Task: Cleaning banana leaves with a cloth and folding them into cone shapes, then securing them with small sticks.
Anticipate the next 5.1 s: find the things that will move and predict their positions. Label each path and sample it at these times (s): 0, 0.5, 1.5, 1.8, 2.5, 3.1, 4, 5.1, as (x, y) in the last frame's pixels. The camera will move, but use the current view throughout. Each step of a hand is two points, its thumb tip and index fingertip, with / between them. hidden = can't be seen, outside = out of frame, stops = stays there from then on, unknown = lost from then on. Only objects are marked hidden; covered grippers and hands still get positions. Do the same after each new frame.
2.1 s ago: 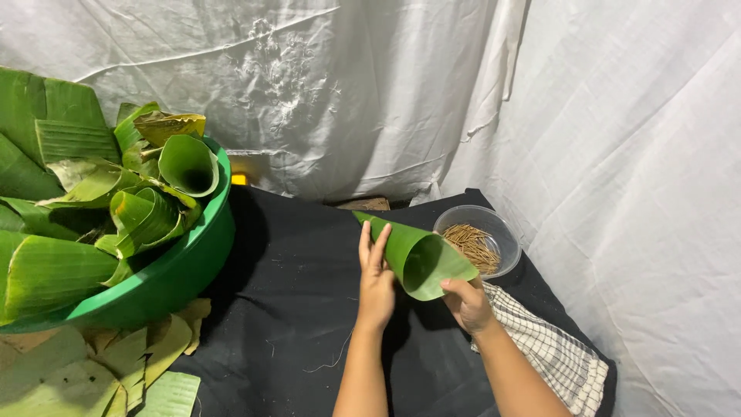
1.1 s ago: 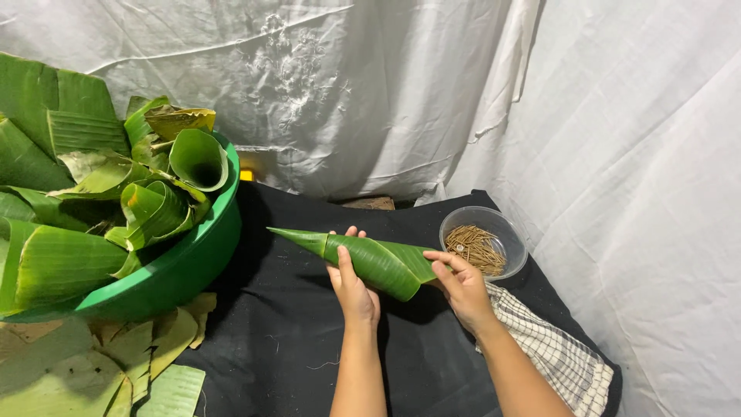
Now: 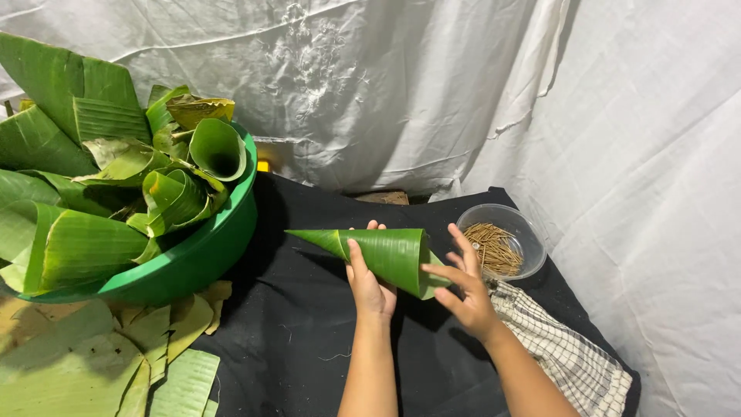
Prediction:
green banana leaf cone: (380, 255) (389, 241) (399, 256) (399, 259) (399, 259) (395, 263) (406, 267) (429, 253)
left hand: (350, 242)/(354, 229) (371, 239)/(368, 232) (394, 240)/(379, 230) (400, 241)/(385, 231) (368, 240)/(376, 233) (362, 243)/(378, 232) (392, 244)/(387, 242) (444, 264)/(398, 223)
right hand: (433, 290)/(421, 270) (444, 276)/(420, 269) (432, 280)/(443, 241) (431, 276)/(423, 264) (446, 276)/(424, 257) (432, 278)/(428, 259) (424, 287)/(423, 272) (462, 264)/(453, 244)

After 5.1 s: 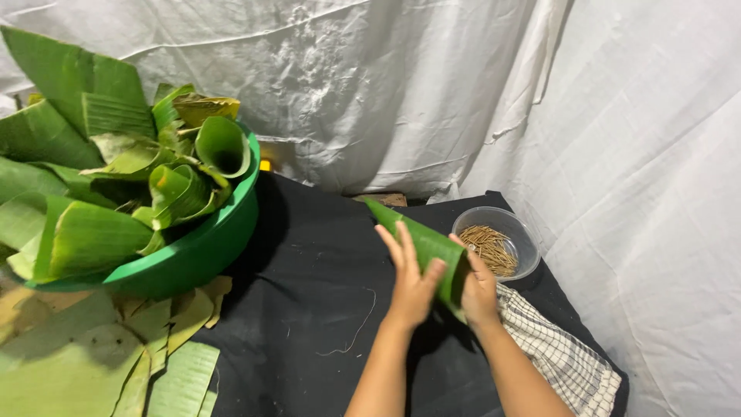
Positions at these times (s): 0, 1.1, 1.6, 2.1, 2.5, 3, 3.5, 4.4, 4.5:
green banana leaf cone: (428, 249) (44, 230) (13, 164) outside (79, 164) (36, 194) stops
pale ribbed banana leaf sheets: (185, 381) (185, 381) (185, 381) (185, 381) (185, 381) (185, 381) (185, 381) outside outside
left hand: (443, 260)/(399, 221) outside outside outside/(9, 137) (94, 188)/(113, 215) (88, 365)/(91, 350) outside outside outside
right hand: (460, 261)/(451, 242) (145, 178)/(131, 149) (104, 141)/(113, 134) (70, 128)/(38, 110) (137, 185)/(102, 174) (166, 335)/(149, 333) outside outside outside

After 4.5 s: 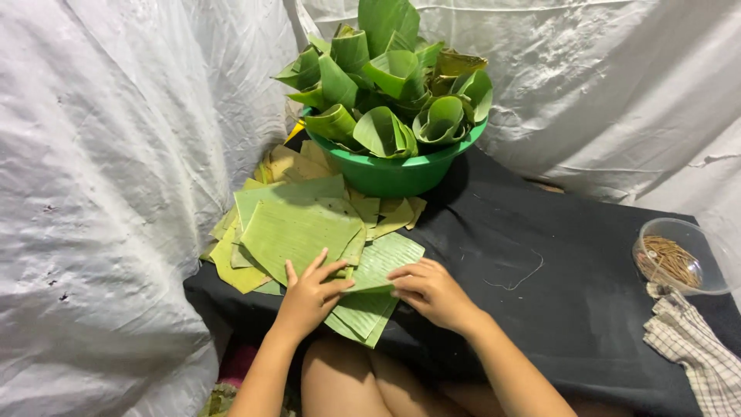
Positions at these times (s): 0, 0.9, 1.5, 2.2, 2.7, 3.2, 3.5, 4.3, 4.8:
pale ribbed banana leaf sheets: (375, 281) (377, 280) (380, 281) (382, 278) (382, 275) (385, 268) stops
left hand: (341, 295)/(354, 286) (354, 336)/(354, 296) (346, 301)/(348, 302) (337, 321)/(348, 307) (316, 321)/(314, 302) (326, 292)/(326, 282) (324, 299)/(325, 289) (320, 294)/(326, 286) (318, 291)/(327, 285)
right hand: (396, 296)/(391, 288) (368, 339)/(365, 304) (364, 329)/(365, 299) (364, 321)/(357, 311) (338, 331)/(326, 306) (362, 296)/(364, 295) (362, 297)/(362, 297) (369, 301)/(369, 296) (373, 298)/(372, 294)

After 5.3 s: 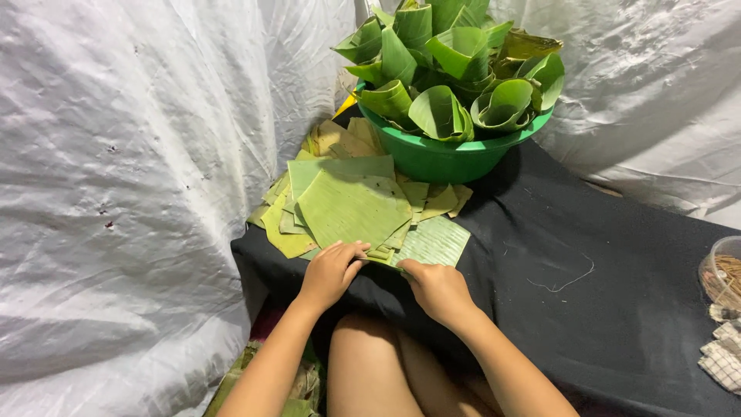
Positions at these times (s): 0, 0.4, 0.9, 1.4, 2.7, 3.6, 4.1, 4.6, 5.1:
pale ribbed banana leaf sheets: (425, 248) (426, 249) (436, 281) stops
stack of yellowed banana leaves: (296, 392) (296, 392) (296, 392) outside (256, 382) (370, 228) (373, 231) (363, 227) (345, 219)
yellow-green banana leaf piece: hidden hidden outside outside (258, 412) (389, 227) (390, 226) (382, 222) (467, 215)
left hand: (361, 264)/(363, 260) (348, 258)/(357, 251) (273, 335)/(281, 324) outside (223, 407)/(226, 391) (373, 252)/(318, 240) (400, 278)/(371, 228) (351, 213)/(321, 194) (383, 212)/(369, 194)
right hand: (413, 280)/(403, 270) (412, 268)/(401, 256) (300, 336)/(301, 330) (284, 400)/(300, 329) (291, 309)/(283, 294) (432, 224)/(414, 188) (426, 251)/(443, 229) (419, 256)/(439, 247) (539, 217)/(546, 208)

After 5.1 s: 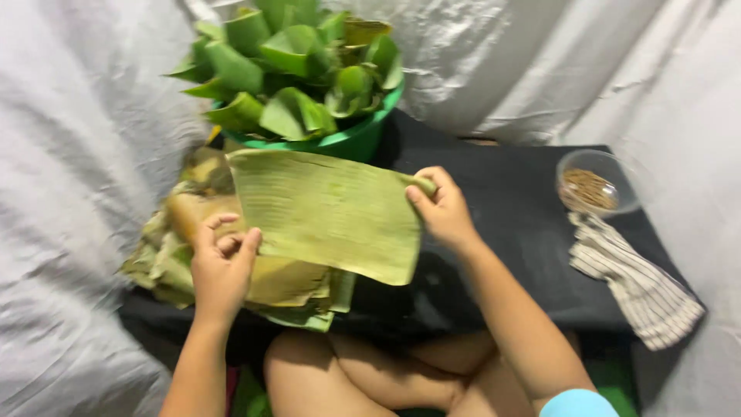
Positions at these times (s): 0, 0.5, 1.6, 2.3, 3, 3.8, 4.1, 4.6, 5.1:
yellow-green banana leaf piece: (326, 214) (478, 254) (494, 244) (477, 249) (498, 228) (493, 250) (477, 260) (492, 252) (490, 250)
checkered cloth: (631, 278) (631, 278) (431, 251) (572, 261) (617, 298) (611, 264) (513, 245) (484, 239) (612, 259)
left hand: (256, 234)/(236, 220) (422, 288)/(424, 280) (404, 284)/(400, 254) (434, 291)/(418, 251) (435, 221)/(429, 195) (435, 291)/(428, 264) (437, 294)/(429, 268) (433, 297)/(423, 276) (438, 304)/(440, 277)
right hand: (410, 191)/(414, 180) (544, 229)/(546, 201) (410, 239)/(414, 219) (562, 246)/(552, 228) (577, 229)/(570, 230) (628, 259)/(611, 228) (520, 246)/(528, 220) (466, 229)/(465, 208) (597, 242)/(576, 227)

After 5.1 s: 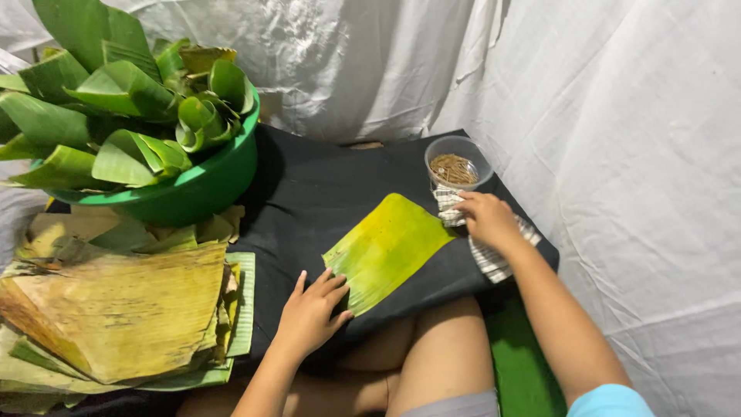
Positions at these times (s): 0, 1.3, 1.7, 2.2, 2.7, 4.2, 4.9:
yellow-green banana leaf piece: (386, 249) (400, 290) (380, 254) (373, 255) (375, 258) (390, 248) (386, 255)
checkered cloth: (486, 232) (503, 237) stops
left hand: (347, 316)/(344, 288) (319, 274)/(318, 273) (302, 274)/(313, 271) (314, 277)/(323, 255) (335, 273)/(334, 274) (354, 284)/(351, 275) (377, 305)/(366, 261)
right hand: (473, 219)/(456, 210) (428, 221)/(426, 216) (456, 208)/(456, 218) (434, 219)/(451, 210) (399, 259)/(428, 285) (418, 250)/(416, 250) (412, 256)/(408, 256)

